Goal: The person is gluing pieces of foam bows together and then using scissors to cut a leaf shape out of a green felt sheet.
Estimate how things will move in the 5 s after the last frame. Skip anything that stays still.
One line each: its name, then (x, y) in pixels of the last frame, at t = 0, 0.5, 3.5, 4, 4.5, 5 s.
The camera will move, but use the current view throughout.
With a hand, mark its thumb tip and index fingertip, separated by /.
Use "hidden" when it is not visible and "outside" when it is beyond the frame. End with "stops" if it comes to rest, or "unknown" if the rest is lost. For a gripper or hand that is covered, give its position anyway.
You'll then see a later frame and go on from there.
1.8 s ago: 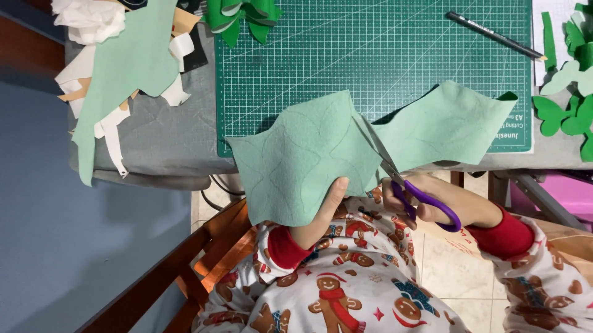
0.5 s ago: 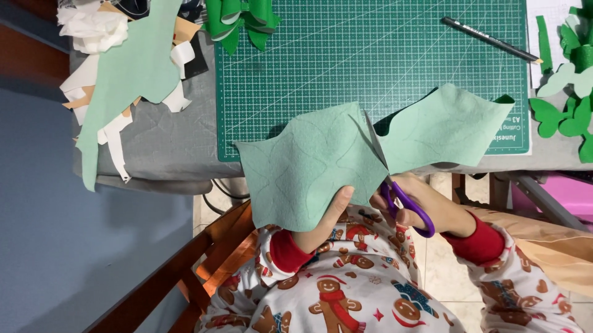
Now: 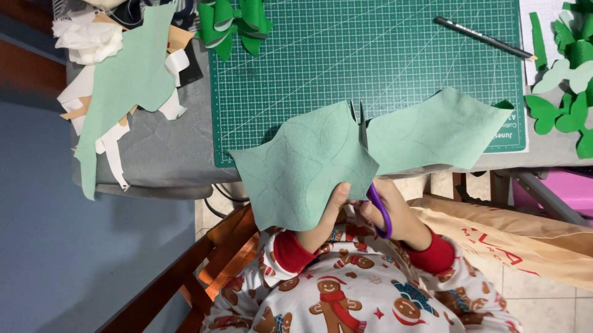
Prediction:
purple-handled scissors: (370, 180) (372, 178) hidden (464, 182) (456, 146) (393, 203)
light green felt sheet with traced outlines: (304, 168) (300, 163) (359, 137) (353, 143) (337, 136) (337, 124)
left hand: (352, 189)/(338, 176) (349, 189)/(334, 175) (367, 183)/(377, 183) (371, 182)/(379, 179) (376, 169)/(380, 162) (372, 167)/(357, 137)
right hand: (360, 210)/(362, 211) (373, 212)/(360, 215) outside (426, 194)/(437, 198) (400, 166)/(433, 173) (387, 246)/(385, 226)

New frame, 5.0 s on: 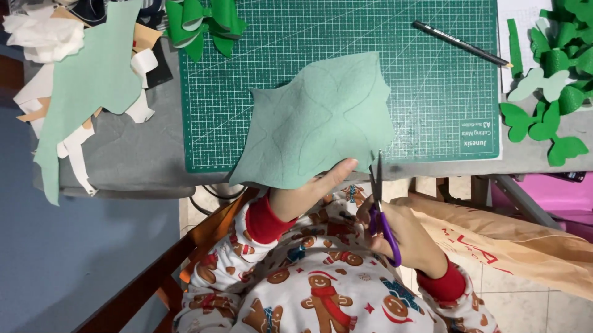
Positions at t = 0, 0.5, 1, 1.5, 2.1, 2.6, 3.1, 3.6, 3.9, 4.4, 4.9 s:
purple-handled scissors: (377, 203) (369, 193) (369, 191) (369, 190) (371, 189) (369, 186) (372, 188) stops
left hand: (356, 169)/(340, 139) (352, 165)/(341, 142) (352, 166)/(339, 142) (355, 166)/(344, 143) (359, 170)/(345, 147) (368, 180)/(349, 152) (364, 180)/(348, 149) (360, 178)/(340, 149) (360, 178)/(338, 153) (359, 179)/(335, 148) (353, 183)/(338, 157)
right hand: (371, 248)/(369, 226) (355, 245)/(360, 213) (354, 239)/(359, 208) (353, 240)/(363, 217) (352, 240)/(354, 211) (348, 237)/(349, 212) (353, 235)/(354, 218) (356, 242)/(352, 213) (358, 240)/(356, 220) (363, 241)/(360, 219) (364, 244)/(373, 227)

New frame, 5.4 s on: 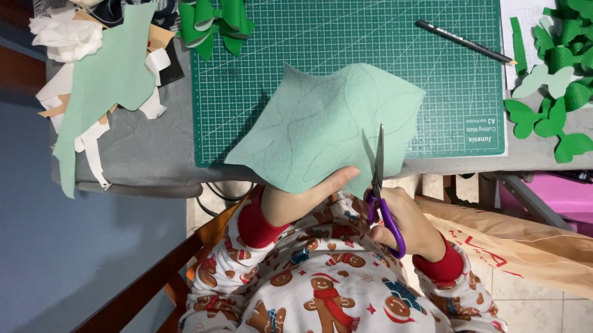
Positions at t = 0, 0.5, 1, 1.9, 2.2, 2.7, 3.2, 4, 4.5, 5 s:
purple-handled scissors: (378, 185) (378, 187) (381, 189) (380, 187) (379, 186) (381, 177) (384, 165) (374, 159) (378, 150) (384, 147)
light green felt sheet with traced outlines: (333, 130) (332, 130) (333, 134) (335, 128) (335, 123) (337, 124) (331, 133) (331, 145) (345, 155) (355, 158)
left hand: (355, 177)/(335, 148) (355, 181)/(333, 146) (360, 188)/(332, 152) (348, 178)/(336, 146) (340, 171)/(330, 138) (358, 173)/(329, 133) (355, 184)/(329, 146) (321, 247)/(337, 217) (358, 142)/(310, 139) (357, 136)/(326, 148)
right hand: (370, 237)/(371, 220) (371, 242)/(377, 226) (376, 244)/(386, 226) (372, 238)/(380, 222) (362, 227)/(375, 219) (353, 219)/(363, 217) (348, 213)/(362, 215) (363, 212)/(366, 206) (364, 211)/(369, 210) (361, 200)/(376, 201)

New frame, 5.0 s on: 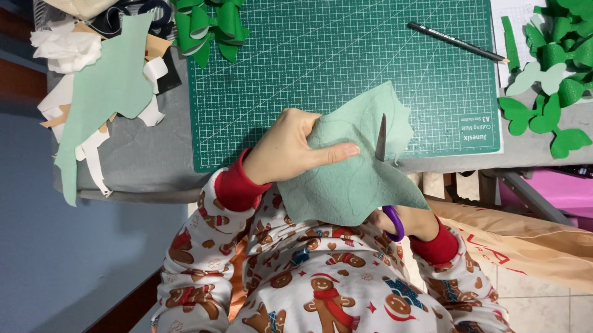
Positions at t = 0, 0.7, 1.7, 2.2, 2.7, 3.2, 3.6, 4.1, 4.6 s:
purple-handled scissors: (380, 154) (386, 139) (385, 141) (382, 142) (379, 147) (378, 154) (377, 158) (377, 164) (382, 169)
light green felt sheet with traced outlines: (350, 166) (371, 168) (371, 175) (367, 176) (361, 180) (350, 184) (341, 188) (337, 193) (332, 197)
left hand: (352, 145)/(321, 157) (363, 149)/(318, 173) (360, 154)/(322, 178) (361, 153)/(319, 178) (359, 157)/(319, 180) (349, 158)/(313, 184) (342, 160)/(306, 184) (338, 160)/(305, 184) (335, 165)/(305, 186)
right hand: (359, 207)/(374, 207) (377, 217)/(388, 215) (382, 212)/(390, 209) (384, 211)/(391, 208) (382, 214)/(388, 209) (379, 214)/(385, 209) (366, 199)/(374, 192) (364, 207)/(372, 196) (367, 207)/(376, 205)

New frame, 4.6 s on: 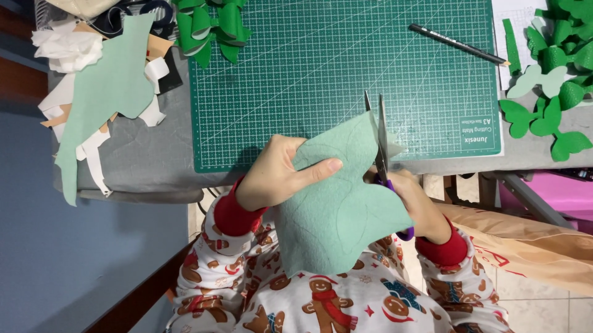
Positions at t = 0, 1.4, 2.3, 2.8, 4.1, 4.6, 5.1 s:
purple-handled scissors: (384, 169) (382, 167) (421, 116) (396, 95) (352, 192) (352, 194) (353, 198)
light green felt sheet with traced outlines: (334, 196) (328, 201) (299, 202) (295, 208) (268, 173) (269, 176) (270, 178)
small light green felt scrap: hidden hidden (354, 118) (326, 112) stops
left hand: (338, 164)/(307, 185) (337, 162)/(296, 184) (302, 159)/(268, 183) (309, 167)/(283, 189) (332, 174)/(319, 136) (330, 177)/(317, 139) (333, 186)/(330, 164)
right hand: (369, 207)/(378, 205) (361, 202)/(377, 201) (373, 141)/(400, 143) (358, 133)/(381, 133) (339, 242)/(339, 217) (337, 239)/(344, 221) (337, 242)/(345, 227)

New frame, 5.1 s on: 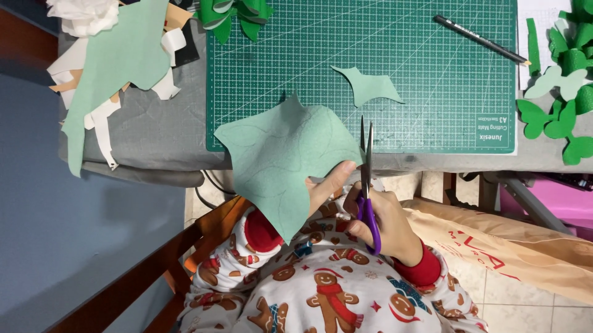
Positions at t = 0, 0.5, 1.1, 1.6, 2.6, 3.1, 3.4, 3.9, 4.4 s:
light green felt sheet with traced outlines: (284, 159) (291, 127) (309, 115) (311, 114) (316, 117) stops
left hand: (350, 170)/(346, 149) (342, 159)/(327, 144) (353, 162)/(332, 166) (341, 163)/(336, 151) (345, 163)/(333, 151) (353, 174)/(341, 154) (347, 171)/(333, 147) (341, 166)/(336, 141) (342, 170)/(338, 142)
right hand: (347, 230)/(354, 216) (348, 234)/(354, 220) (358, 241)/(362, 216) (357, 240)/(361, 219) (353, 240)/(352, 218) (359, 239)/(355, 215) (359, 239)/(364, 220) (361, 239)/(363, 215) (367, 241)/(376, 218)

